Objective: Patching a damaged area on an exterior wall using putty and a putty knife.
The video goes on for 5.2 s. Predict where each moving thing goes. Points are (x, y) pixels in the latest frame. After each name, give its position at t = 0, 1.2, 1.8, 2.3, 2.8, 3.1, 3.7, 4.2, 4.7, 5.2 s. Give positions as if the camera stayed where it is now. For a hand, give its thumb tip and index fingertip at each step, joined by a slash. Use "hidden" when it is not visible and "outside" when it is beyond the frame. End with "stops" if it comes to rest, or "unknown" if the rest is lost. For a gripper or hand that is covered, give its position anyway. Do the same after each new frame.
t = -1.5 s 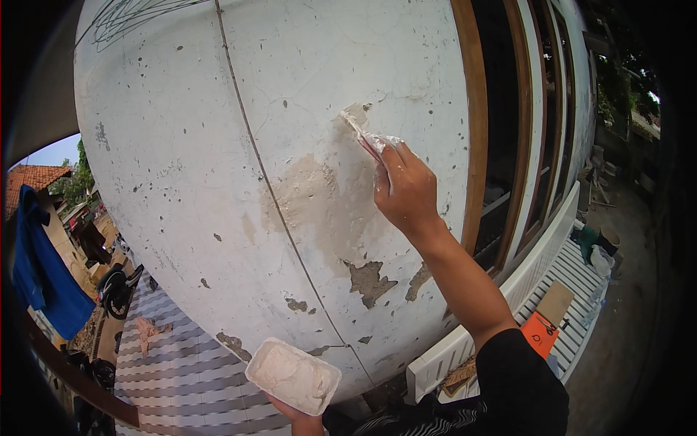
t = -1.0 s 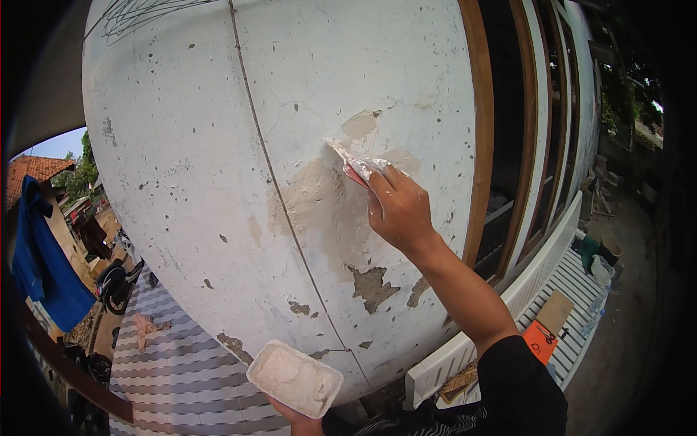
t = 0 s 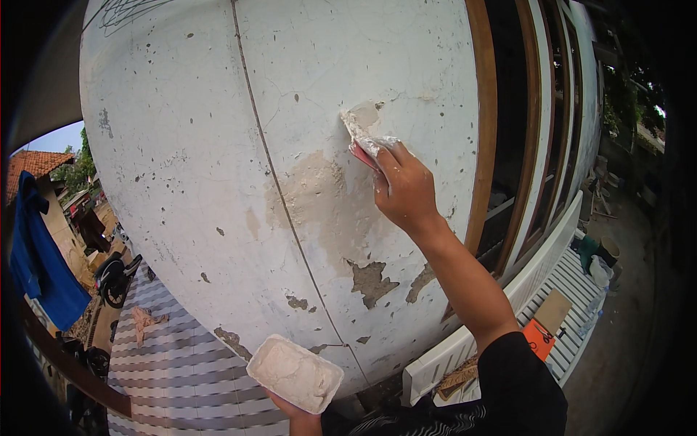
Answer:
red-handled putty knife: (364, 141) (381, 132) (401, 121) (397, 131) (378, 144) (400, 125) (421, 115) (402, 131) (397, 140) (379, 152)
right hand: (381, 173)/(374, 152) (396, 166)/(387, 151) (412, 146)/(408, 127) (412, 160)/(407, 141) (399, 175)/(390, 154) (409, 157)/(403, 134) (423, 142)/(421, 125) (412, 162)/(408, 141) (413, 160)/(410, 140) (400, 178)/(396, 161)

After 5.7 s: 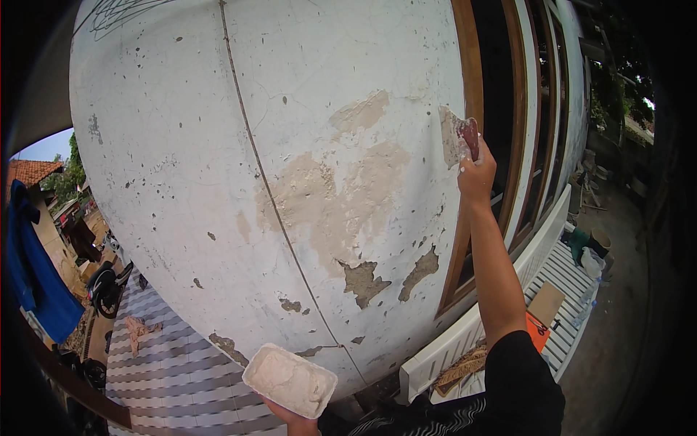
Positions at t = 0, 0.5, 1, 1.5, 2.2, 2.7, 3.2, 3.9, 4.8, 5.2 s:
red-handled putty knife: (457, 136) (425, 216) (368, 257) (371, 281) (341, 287) (358, 301) (366, 269) (385, 270) (338, 298) (363, 309)
right hand: (465, 152)/(465, 133) (435, 231)/(433, 211) (377, 285)/(375, 271) (380, 303)/(378, 293) (346, 317)/(345, 306) (364, 312)/(364, 301) (372, 268)/(373, 258) (384, 287)/(386, 276) (342, 324)/(339, 315) (372, 327)/(367, 316)

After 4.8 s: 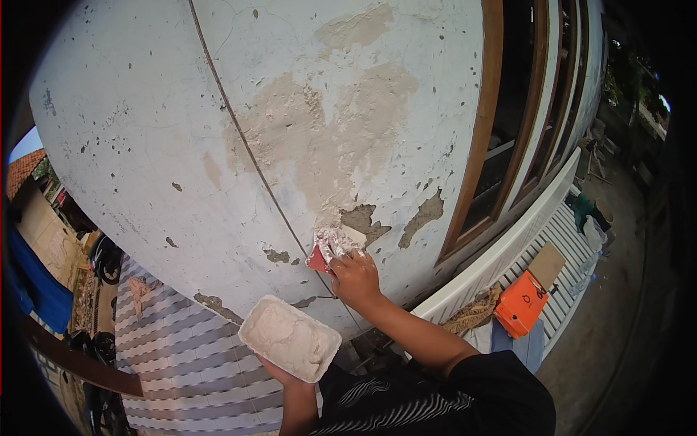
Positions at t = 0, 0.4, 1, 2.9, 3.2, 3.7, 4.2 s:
red-handled putty knife: (332, 245) (360, 259) (338, 226) (345, 279) (382, 259) (371, 274) (335, 308)
rectangular plastic tub of putty: (290, 339) (286, 345) (283, 347) (292, 342) (290, 339) (302, 325) hidden
left hand: (252, 344)/(267, 315) (250, 351)/(263, 322) (245, 353)/(258, 324) (255, 347)/(270, 317) (252, 346)/(268, 315) (256, 333)/(276, 298) unknown
right hand: (336, 275)/(333, 266) (370, 281)/(364, 268) (342, 260)/(342, 245) (356, 295)/(351, 284) (389, 268)/(385, 262) (383, 275)/(378, 269) (351, 324)/(347, 307)

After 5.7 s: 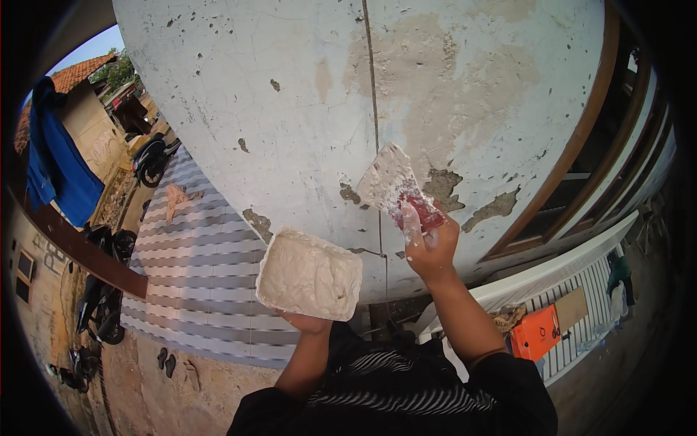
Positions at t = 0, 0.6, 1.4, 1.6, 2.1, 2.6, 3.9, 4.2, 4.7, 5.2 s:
red-handled putty knife: (397, 187) (369, 174) (364, 171) (361, 169) (353, 182) (366, 183) (357, 190) (367, 180) (373, 180) (371, 175)
rectangular plastic tub of putty: (309, 275) (293, 282) (289, 285) (288, 286) (293, 285) hidden (286, 284) (291, 287) stops
right hand: (406, 212)/(404, 206) (395, 196)/(387, 177) (393, 191)/(382, 169) (389, 187)/(381, 169) (377, 193)/(372, 180) (382, 201)/(374, 184) (388, 208)/(370, 190) (399, 197)/(381, 179) (397, 198)/(388, 178) (391, 194)/(385, 178)

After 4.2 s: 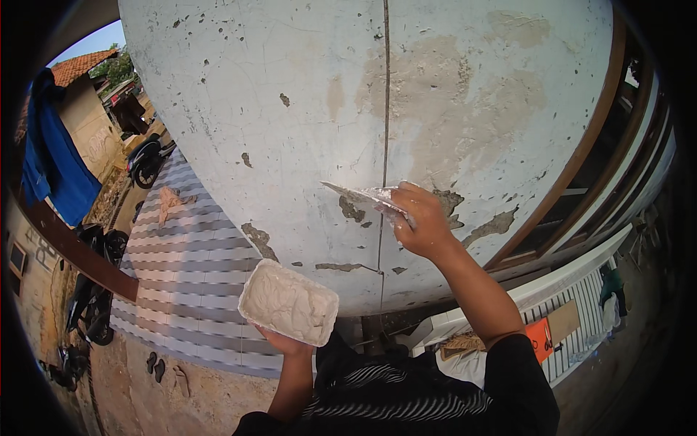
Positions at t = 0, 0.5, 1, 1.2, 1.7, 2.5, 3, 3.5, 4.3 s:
red-handled putty knife: (370, 199) (375, 199) (374, 194) (372, 201) (374, 218) (364, 229) (362, 233) (383, 216) (368, 247)
right hand: (401, 217)/(384, 199) (399, 218)/(391, 198) (393, 214)/(388, 197) (391, 216)/(385, 200) (391, 233)/(382, 217) (385, 248)/(382, 233) (377, 249)/(380, 237) (399, 240)/(386, 214) (378, 259)/(375, 242)

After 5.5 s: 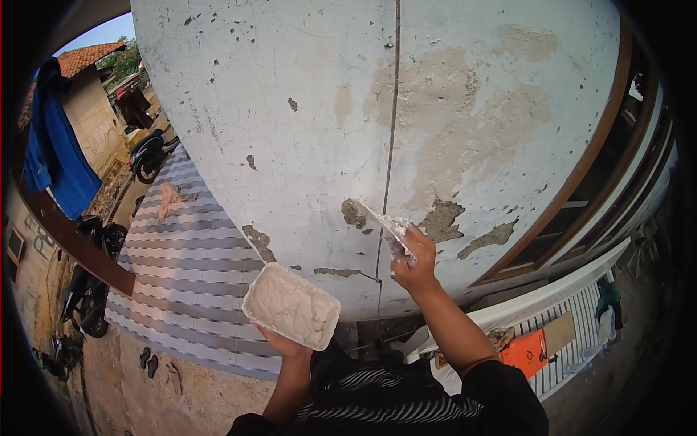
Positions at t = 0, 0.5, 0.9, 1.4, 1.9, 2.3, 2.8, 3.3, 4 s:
red-handled putty knife: (389, 226) (376, 219) (377, 221) (371, 221) (377, 226) (381, 237) (383, 234) (377, 243) (383, 244)
right hand: (398, 247)/(386, 225) (401, 243)/(386, 223) (396, 241)/(383, 222) (396, 239)/(384, 222) (399, 247)/(388, 230) (396, 252)/(388, 238) (397, 253)/(383, 235) (386, 257)/(376, 244) (395, 263)/(386, 246)

